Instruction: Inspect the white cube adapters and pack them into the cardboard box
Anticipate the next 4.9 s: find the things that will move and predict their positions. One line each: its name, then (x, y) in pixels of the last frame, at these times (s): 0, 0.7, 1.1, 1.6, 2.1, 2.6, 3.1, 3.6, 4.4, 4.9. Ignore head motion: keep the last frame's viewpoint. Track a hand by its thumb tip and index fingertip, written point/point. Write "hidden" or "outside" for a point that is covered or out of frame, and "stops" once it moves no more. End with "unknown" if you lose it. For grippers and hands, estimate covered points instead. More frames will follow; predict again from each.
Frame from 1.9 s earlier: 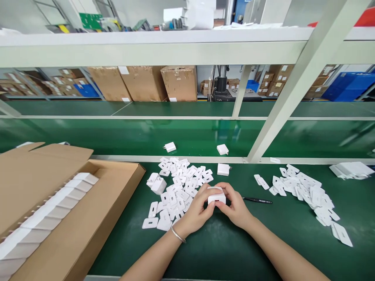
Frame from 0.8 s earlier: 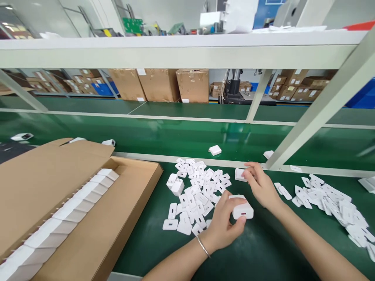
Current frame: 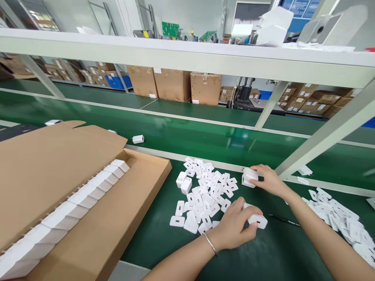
white cube adapter: (255, 218) (247, 205) (254, 204) (160, 164) (127, 159) (125, 161) (126, 161) (129, 164) stops
white cube adapter: (112, 132) (112, 132) (112, 132) (112, 132) (112, 132) (112, 132) (112, 132) (112, 132) (220, 167) (235, 198)
white slotted cover plate: (286, 198) (286, 198) (286, 198) (286, 198) (286, 198) (286, 198) (276, 191) (275, 193) (276, 200) (276, 203)
left hand: (256, 224)/(261, 214) (250, 208)/(254, 202) (255, 199)/(255, 187) (167, 163)/(157, 154) (132, 159)/(124, 153) (125, 158)/(120, 154) (129, 159)/(121, 157) (192, 153)/(198, 144) (231, 168)/(223, 160) (249, 203)/(239, 191)
right hand: (249, 176)/(248, 168) (251, 204)/(245, 198) (261, 209)/(253, 193) unknown

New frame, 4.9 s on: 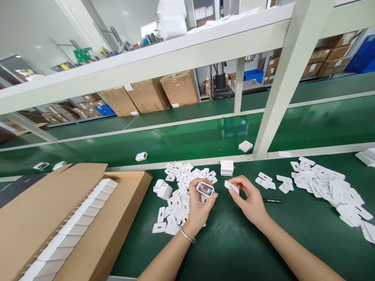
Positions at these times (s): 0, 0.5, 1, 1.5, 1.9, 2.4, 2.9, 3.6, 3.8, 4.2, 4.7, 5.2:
white cube adapter: (205, 190) (219, 198) (217, 198) (216, 197) (221, 194) (221, 194) (219, 192) (196, 195) (182, 199) (162, 223) (139, 186) hidden
white slotted cover plate: (232, 187) (224, 201) (222, 202) (217, 205) (222, 207) (222, 207) (224, 204) hidden hidden hidden hidden hidden
left hand: (215, 192)/(205, 183) (226, 210)/(222, 193) (215, 199)/(219, 193) (213, 204)/(218, 196) (216, 203)/(224, 190) (216, 202)/(225, 190) (220, 199)/(226, 190) (214, 193)/(226, 190) (205, 191)/(220, 177) (212, 186)/(218, 166) (155, 171)/(158, 169) unknown
right hand: (231, 187)/(228, 184) (223, 201)/(221, 194) (221, 203)/(218, 197) (220, 200)/(216, 198) (224, 203)/(224, 193) (223, 202)/(224, 196) (225, 199)/(224, 195) (221, 198)/(224, 191) (220, 199)/(224, 187) (223, 194)/(224, 173) (225, 191)/(224, 176) (224, 189)/(222, 183)

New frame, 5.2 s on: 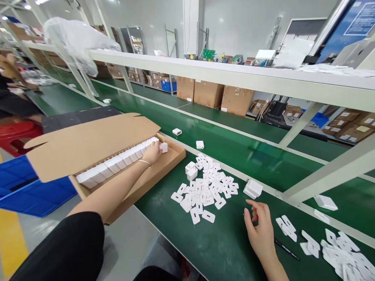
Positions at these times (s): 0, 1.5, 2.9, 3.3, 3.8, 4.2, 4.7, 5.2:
flat cardboard box with open lid: (126, 168) (126, 168) (126, 168) (126, 168) (126, 168) (126, 168) (123, 170) (118, 173)
right hand: (247, 209)/(246, 202) (238, 212)/(237, 211) unknown

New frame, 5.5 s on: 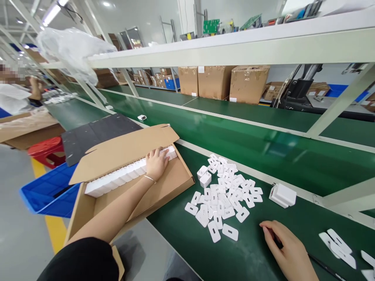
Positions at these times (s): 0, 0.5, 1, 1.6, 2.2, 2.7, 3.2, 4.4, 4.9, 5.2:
white cube adapter: (285, 194) (285, 194) (286, 198) (283, 201) (273, 228) (274, 234) (274, 231) (272, 231) (275, 232) (274, 233)
white slotted cover plate: (329, 244) (318, 236) (307, 229) (308, 227) (296, 240) (281, 238) (280, 243) (273, 236) (277, 239) (279, 238)
flat cardboard box with open lid: (129, 183) (134, 183) (143, 179) stops
left hand: (168, 156)/(168, 150) (170, 149)/(167, 148) (281, 205)/(288, 190) (290, 214)/(294, 196) (275, 229)/(288, 230) (275, 234)/(291, 233) (278, 239)/(288, 224) (272, 227)/(283, 229) (276, 235)/(287, 226) (278, 238)/(287, 232)
right hand: (264, 229)/(261, 228) (319, 229)/(316, 221) (308, 229)/(301, 220) (307, 225)/(307, 226) (291, 238)/(292, 229) (295, 241)/(285, 219) (279, 235)/(275, 220) (274, 230)/(270, 220) (278, 230)/(271, 222) (284, 232)/(272, 221)

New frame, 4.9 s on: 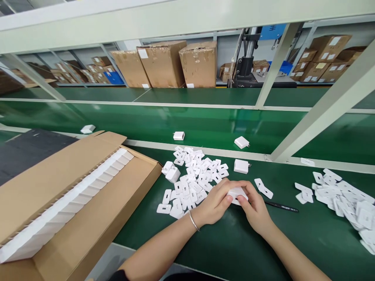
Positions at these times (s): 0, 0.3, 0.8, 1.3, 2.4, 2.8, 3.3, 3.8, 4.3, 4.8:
white cube adapter: (237, 194) (237, 195) (238, 195) (236, 195) (238, 191) (246, 194) (210, 209) (40, 248) (19, 266) (2, 274)
left hand: (234, 198)/(244, 186) (236, 199)/(244, 191) (234, 197)/(246, 193) (233, 196)/(243, 196) (226, 189)/(234, 178) (234, 188)/(246, 180) (210, 208)/(203, 175) (73, 239)/(68, 224) (36, 255)/(28, 246) (94, 196)/(84, 192)
right hand: (238, 192)/(234, 187) (241, 192)/(234, 187) (238, 194)/(233, 188) (234, 195)/(231, 190) (238, 200)/(236, 182) (235, 200)/(241, 181) (232, 201)/(233, 183) (245, 183)/(246, 173) (255, 176)/(258, 169) (265, 179)/(269, 175)

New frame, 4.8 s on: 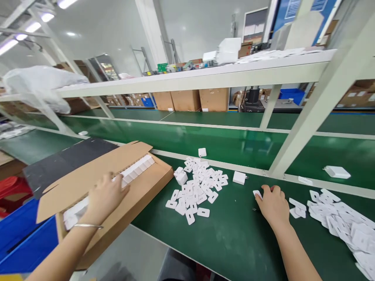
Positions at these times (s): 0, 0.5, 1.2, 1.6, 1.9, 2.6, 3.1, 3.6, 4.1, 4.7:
white cube adapter: (202, 152) (216, 154) (226, 186) (218, 195) (218, 196) (223, 197) (220, 197) (226, 193) (225, 194) (226, 199)
white slotted cover plate: (257, 194) (257, 199) (249, 188) (237, 195) (233, 199) (225, 200) (221, 200) (225, 200) (225, 201) (226, 205)
left hand: (126, 184)/(120, 181) (222, 154)/(214, 151) (230, 191)/(230, 174) (224, 200)/(222, 189) (223, 202)/(222, 190) (220, 195)/(226, 194) (216, 194)/(222, 192) (219, 196)/(228, 186) (221, 196)/(229, 192) (224, 199)/(228, 197)
right hand: (259, 191)/(264, 189) (257, 203)/(264, 202) (246, 187)/(248, 188) (234, 195)/(235, 194) (230, 199)/(232, 196) (226, 200)/(224, 192) (222, 197)/(219, 197) (226, 198)/(229, 191) (227, 196)/(226, 193) (229, 195)/(227, 197)

